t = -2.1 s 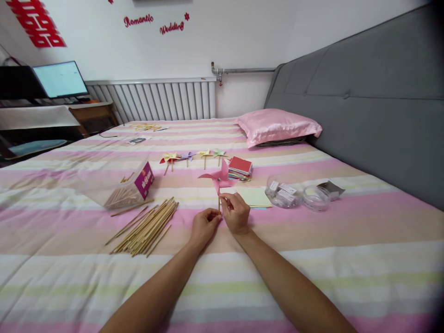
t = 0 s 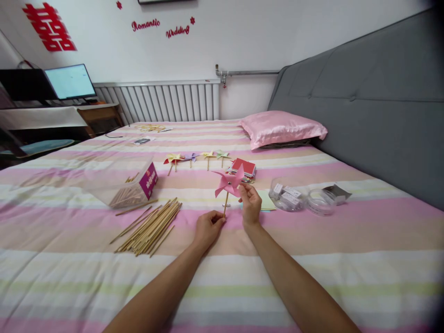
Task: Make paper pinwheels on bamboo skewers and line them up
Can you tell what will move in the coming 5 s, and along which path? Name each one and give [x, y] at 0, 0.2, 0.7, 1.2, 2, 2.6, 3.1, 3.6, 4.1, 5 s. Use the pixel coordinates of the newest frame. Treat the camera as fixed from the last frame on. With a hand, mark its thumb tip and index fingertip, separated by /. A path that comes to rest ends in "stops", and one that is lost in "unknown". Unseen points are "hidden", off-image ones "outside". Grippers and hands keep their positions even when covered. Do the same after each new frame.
right hand: [240, 187]/[240, 184] [234, 187]/[234, 185] [235, 187]/[233, 187] [233, 188]/[232, 185] [240, 188]/[239, 199] [225, 196]/[230, 196] [237, 190]/[239, 190] [232, 193]/[232, 191] [231, 193]/[231, 194] [242, 182]/[241, 178]

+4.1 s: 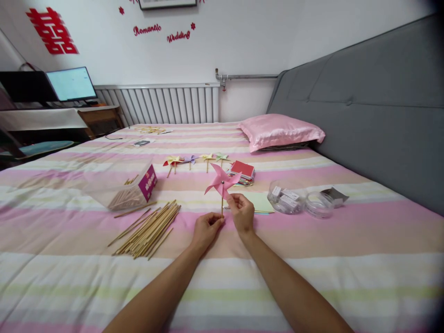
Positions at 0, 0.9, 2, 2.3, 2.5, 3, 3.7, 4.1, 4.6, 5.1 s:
pink paper pinwheel on a bamboo skewer: [223, 183] [231, 186] [234, 187] [233, 188] [229, 186] [224, 183] [223, 182] [222, 181] [222, 181] [233, 185]
right hand: [229, 195]/[230, 197] [240, 184]/[240, 180] [237, 189]/[235, 189] [237, 189]/[234, 188] [236, 187]/[237, 179] [235, 188]/[238, 198] [222, 201]/[222, 201] [228, 199]/[225, 201] [240, 193]/[236, 192] [238, 187]/[236, 184]

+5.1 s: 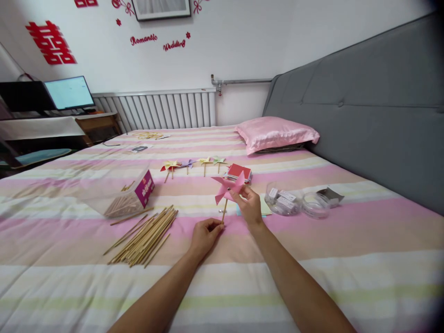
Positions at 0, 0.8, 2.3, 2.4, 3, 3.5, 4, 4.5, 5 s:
pink paper pinwheel on a bamboo skewer: [228, 190] [233, 192] [184, 160] stops
light green paper square: [264, 208] [264, 208] [264, 208] [264, 208] [264, 208] [264, 208] [264, 208] [249, 204] [247, 202]
left hand: [224, 226]/[225, 225] [224, 227]/[225, 226] [185, 174]/[181, 173] [185, 174]/[181, 173] unknown
right hand: [234, 191]/[232, 188] [235, 192]/[235, 193] [220, 206]/[219, 209] [220, 206]/[219, 210] [220, 207]/[219, 210] [231, 199]/[229, 202] [255, 194]/[252, 191] [248, 213]/[246, 201] [251, 208]/[247, 203]

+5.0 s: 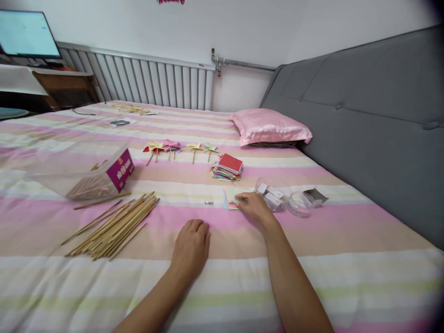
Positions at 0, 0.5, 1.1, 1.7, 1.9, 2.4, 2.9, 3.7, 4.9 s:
light green paper square: [234, 196] [236, 186] [201, 226] [210, 225] [209, 226] [209, 226] [206, 221] [196, 223] [191, 220]
left hand: [208, 231]/[210, 228] [208, 231]/[211, 228] [186, 217]/[189, 210] [219, 246]/[212, 221] [220, 246]/[212, 221] [219, 245]/[210, 220] [198, 226]/[189, 215] [196, 219]/[199, 218] [192, 217]/[195, 215]
right hand: [238, 203]/[234, 197] [244, 188]/[241, 187] [203, 236]/[201, 233] [220, 210]/[220, 208] [218, 212]/[219, 208] [214, 216]/[214, 209] [213, 210]/[214, 204] [207, 212]/[211, 199] [211, 205]/[211, 196]

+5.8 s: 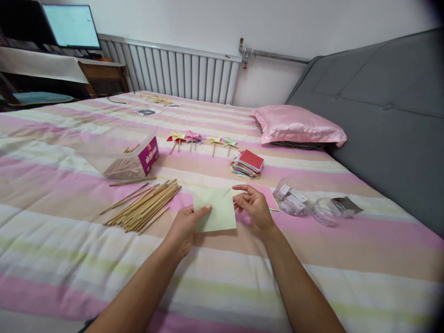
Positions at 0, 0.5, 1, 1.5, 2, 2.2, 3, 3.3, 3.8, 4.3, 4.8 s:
light green paper square: [214, 209] [218, 212] [223, 215] [229, 204] [230, 203] [230, 203] [227, 224] [221, 219] [220, 211] [219, 221] [210, 211]
left hand: [216, 205]/[217, 204] [219, 208]/[220, 208] [222, 212]/[224, 214] [216, 212]/[221, 210] [214, 215]/[221, 211] [216, 216]/[221, 211] [224, 213]/[223, 214] [219, 209]/[217, 212] [213, 204]/[213, 207] [219, 212]/[219, 218] [209, 203]/[211, 203]
right hand: [234, 197]/[234, 189] [234, 198]/[231, 190] [232, 200]/[232, 202] [241, 190]/[241, 192] [243, 188]/[243, 190] [244, 188]/[243, 189] [231, 202]/[231, 204] [231, 205]/[227, 197] [234, 200]/[232, 193] [231, 202]/[228, 194] [229, 217]/[223, 214]

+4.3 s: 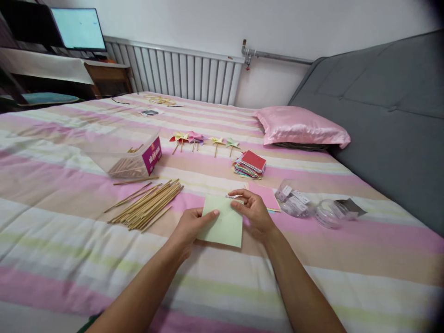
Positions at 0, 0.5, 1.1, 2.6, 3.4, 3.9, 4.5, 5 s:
light green paper square: [221, 220] [213, 210] [215, 215] [221, 218] [217, 213] stops
left hand: [222, 211]/[221, 217] [211, 202]/[213, 203] [215, 206]/[215, 212] [224, 216]/[222, 217] [222, 211]/[219, 211] [222, 212]/[221, 210] [222, 210]/[219, 207] [221, 212]/[218, 212]
right hand: [233, 202]/[230, 194] [231, 217]/[225, 213] [229, 227]/[224, 228] [225, 218]/[230, 221] [224, 215]/[228, 184] [225, 213]/[228, 184] [224, 212]/[229, 182] [224, 212]/[228, 211]

